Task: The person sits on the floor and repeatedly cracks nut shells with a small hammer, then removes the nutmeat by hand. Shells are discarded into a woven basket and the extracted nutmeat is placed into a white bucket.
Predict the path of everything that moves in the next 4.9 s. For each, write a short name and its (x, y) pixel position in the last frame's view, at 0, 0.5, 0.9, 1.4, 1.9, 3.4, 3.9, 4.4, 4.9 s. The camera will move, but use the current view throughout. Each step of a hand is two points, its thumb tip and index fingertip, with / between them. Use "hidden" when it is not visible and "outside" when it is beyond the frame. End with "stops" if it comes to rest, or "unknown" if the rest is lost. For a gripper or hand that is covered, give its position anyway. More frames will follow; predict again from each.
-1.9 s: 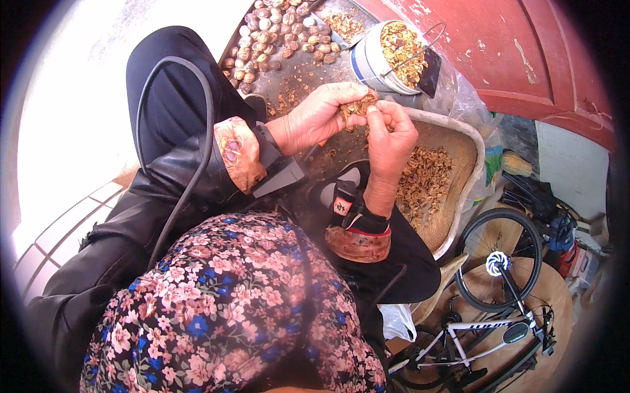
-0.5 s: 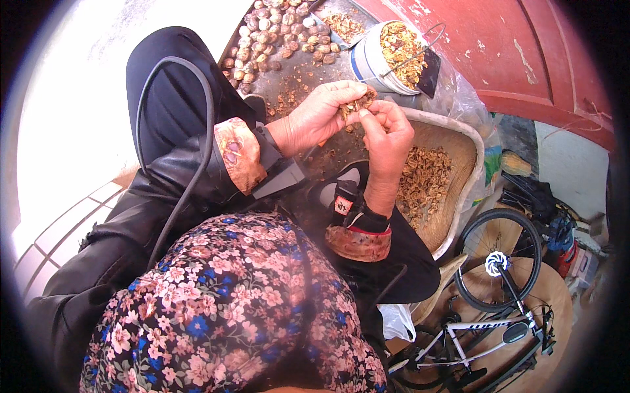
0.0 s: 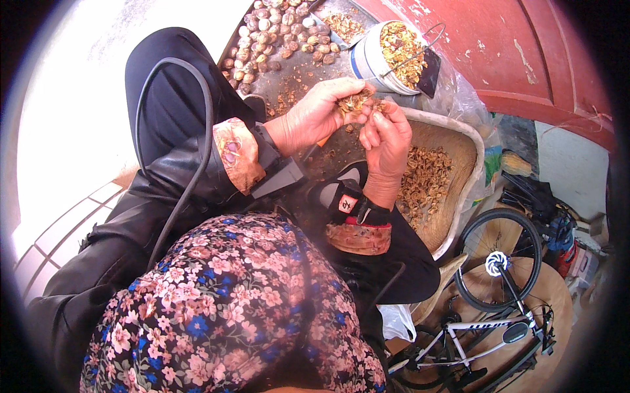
cracked walnut: (354, 102) (350, 96) (349, 95) (348, 98) (351, 109) (353, 105) (357, 103) (363, 103) (367, 107)
left hand: (359, 85)/(369, 91) (367, 99)/(370, 102) (367, 96)/(372, 99) (351, 75)/(367, 88) (351, 82)/(371, 101) (357, 88)/(368, 95) (358, 86)/(376, 93) (360, 88)/(375, 91) (360, 92)/(373, 98)
right hand: (378, 114)/(379, 103) (372, 113)/(370, 105) (381, 115)/(374, 107) (395, 114)/(388, 110) (364, 106)/(369, 102) (370, 111)/(377, 107) (369, 113)/(375, 108) (373, 112)/(382, 99) (390, 110)/(380, 98)

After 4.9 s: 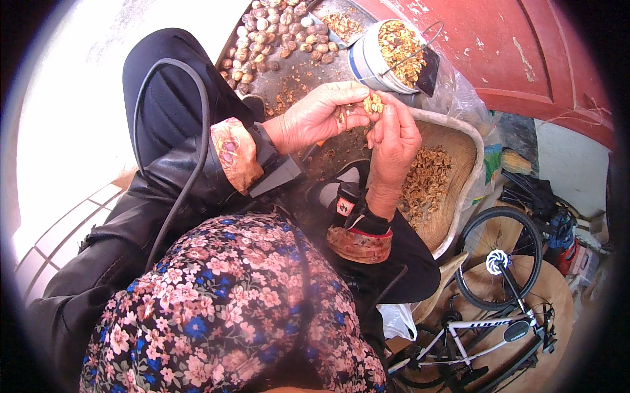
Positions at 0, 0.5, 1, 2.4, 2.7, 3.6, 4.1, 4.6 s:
cracked walnut: (366, 104) (347, 102) (349, 101) (345, 99) (343, 111) (343, 101) (339, 96) (339, 97)
handful of walnut kernel pieces: hidden hidden hidden (361, 119) (365, 120) (384, 128) (364, 126) (371, 128)
left hand: (360, 89)/(373, 95) (351, 80)/(370, 89) (349, 77)/(374, 86) (341, 67)/(379, 86) (344, 70)/(380, 90) (336, 58)/(379, 73) (332, 54)/(374, 70) (330, 53)/(374, 70)
right hand: (389, 108)/(380, 96) (373, 110)/(379, 100) (355, 106)/(362, 96) (341, 101)/(351, 95) (350, 101)/(355, 97) (405, 108)/(388, 109) (340, 111)/(343, 103) (347, 109)/(346, 102)

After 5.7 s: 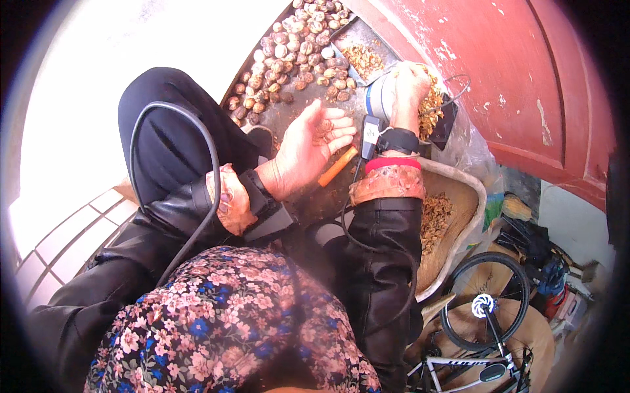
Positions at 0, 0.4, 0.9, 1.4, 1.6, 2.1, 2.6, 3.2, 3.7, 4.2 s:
cracked walnut: (324, 129) (331, 119) (345, 123) (342, 128) (342, 131) (341, 137) (343, 135) (352, 134) (346, 140) hidden
handful of walnut kernel pieces: (395, 134) (402, 117) (377, 160) (373, 173) (364, 176) (366, 181) (371, 181) (360, 172) (371, 183) hidden
left hand: (319, 98)/(344, 112) (317, 82)/(360, 90) (329, 77)/(382, 92) (326, 77)/(387, 97) (329, 77)/(390, 100) (323, 73)/(392, 102) (328, 79)/(392, 110) (335, 89)/(393, 121) (329, 81)/(392, 114) (336, 112)/(355, 123)
right hand: (399, 65)/(399, 65) (406, 96)/(402, 98) (358, 136)/(363, 126) (350, 148)/(355, 133) (344, 155)/(350, 138) (346, 160)/(352, 145) (348, 155)/(355, 146) (344, 148)/(348, 141) (351, 163)/(355, 160) (369, 131)/(372, 130)

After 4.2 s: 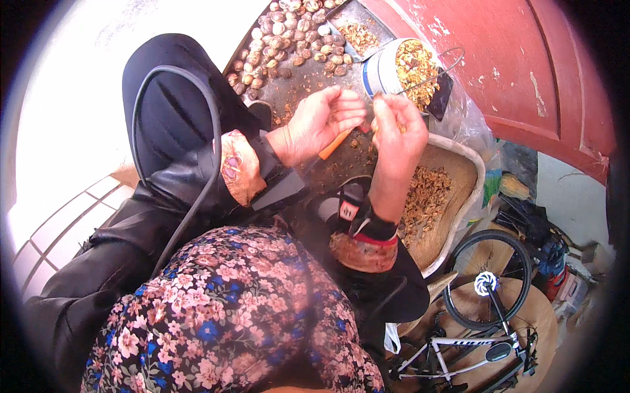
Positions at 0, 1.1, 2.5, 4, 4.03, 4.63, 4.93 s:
small hammer with orange handle: (342, 137) (342, 137) (342, 137) (314, 102) (316, 102) (308, 101) (308, 99)
left hand: (340, 86)/(360, 96) (341, 115)/(349, 125) (336, 96)/(331, 82) (293, 99)/(291, 85) stops
right hand: (377, 102)/(379, 101) (454, 102)/(443, 97) (334, 136)/(337, 140) (298, 119)/(312, 121) (300, 119)/(314, 120) (295, 122)/(309, 122) (295, 122)/(310, 122)

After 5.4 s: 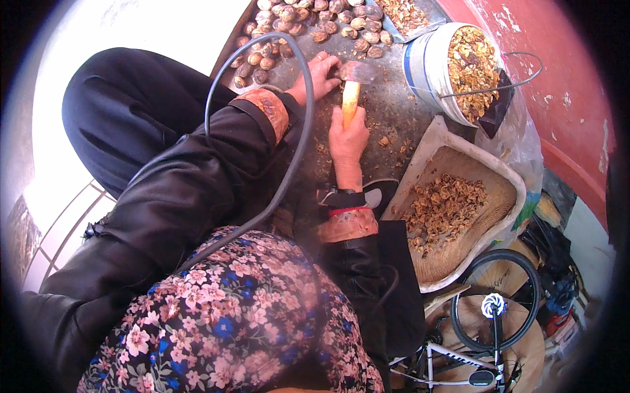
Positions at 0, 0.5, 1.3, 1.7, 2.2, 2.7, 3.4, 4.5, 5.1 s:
small hammer with orange handle: (351, 95) (351, 96) (361, 198) stops
brown walnut: (336, 72) (336, 72) (381, 69) (413, 93) (427, 143) (430, 141) (434, 131) (421, 124) (415, 128)
left hand: (338, 81)/(337, 68) (339, 80)/(337, 66) (379, 43)/(407, 64) (421, 59)/(455, 84) (438, 118)/(449, 125) (435, 125)/(438, 128) (427, 113)/(435, 114) (428, 110)/(446, 123) (423, 103)/(441, 118)
right hand: (336, 109)/(351, 111) (338, 108)/(352, 110) (368, 127)/(377, 131) (426, 119)/(443, 109) (427, 146)/(450, 136) (427, 144)/(446, 131) (438, 145)/(452, 129) (412, 136)/(433, 125) (440, 146)/(442, 134)

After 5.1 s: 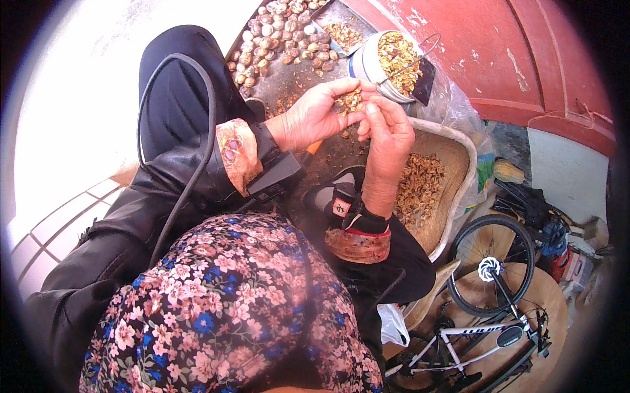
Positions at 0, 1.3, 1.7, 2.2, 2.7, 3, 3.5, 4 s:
right hand: (373, 106)/(372, 97) (374, 102)/(375, 99) (384, 108)/(381, 101) (362, 108)/(369, 95) (367, 108)/(373, 97) (366, 112)/(371, 99) stops

